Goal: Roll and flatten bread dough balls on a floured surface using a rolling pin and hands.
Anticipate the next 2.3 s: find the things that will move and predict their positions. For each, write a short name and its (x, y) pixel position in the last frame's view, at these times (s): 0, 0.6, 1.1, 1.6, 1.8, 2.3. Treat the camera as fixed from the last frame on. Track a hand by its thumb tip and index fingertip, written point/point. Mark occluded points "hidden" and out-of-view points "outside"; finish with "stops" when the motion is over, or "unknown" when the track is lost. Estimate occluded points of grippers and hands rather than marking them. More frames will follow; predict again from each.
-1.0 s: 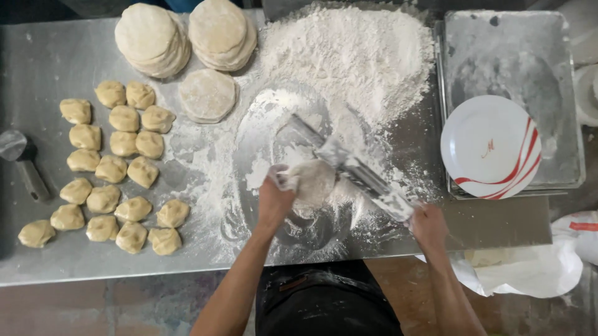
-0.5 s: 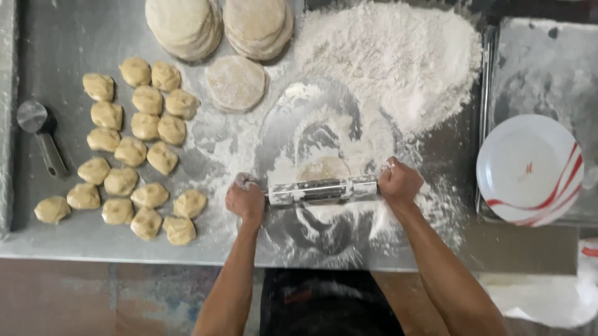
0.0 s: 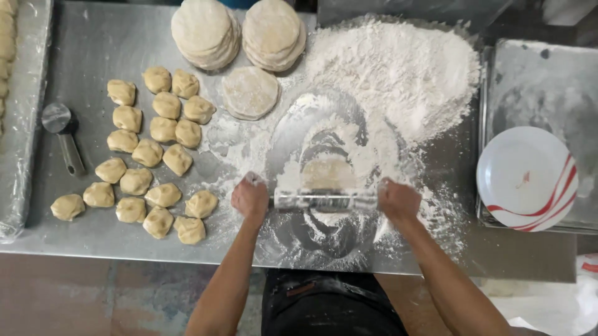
metal rolling pin: (325, 201) (399, 173) stops
flattened dough disc: (328, 179) (327, 199) (247, 104) (246, 98) stops
yellow dough ball: (201, 203) (201, 203) (201, 203) (190, 206) (190, 211) (328, 187)
left hand: (257, 181)/(259, 179) (329, 192)/(321, 183) (237, 113)/(221, 101) (198, 203)/(187, 190) (202, 212)/(192, 199) (331, 203)/(326, 183)
right hand: (387, 181)/(386, 196) (439, 215)/(438, 219) (438, 211)/(436, 217) (440, 217)/(441, 222) (437, 216)/(439, 223) (444, 215)/(441, 221)

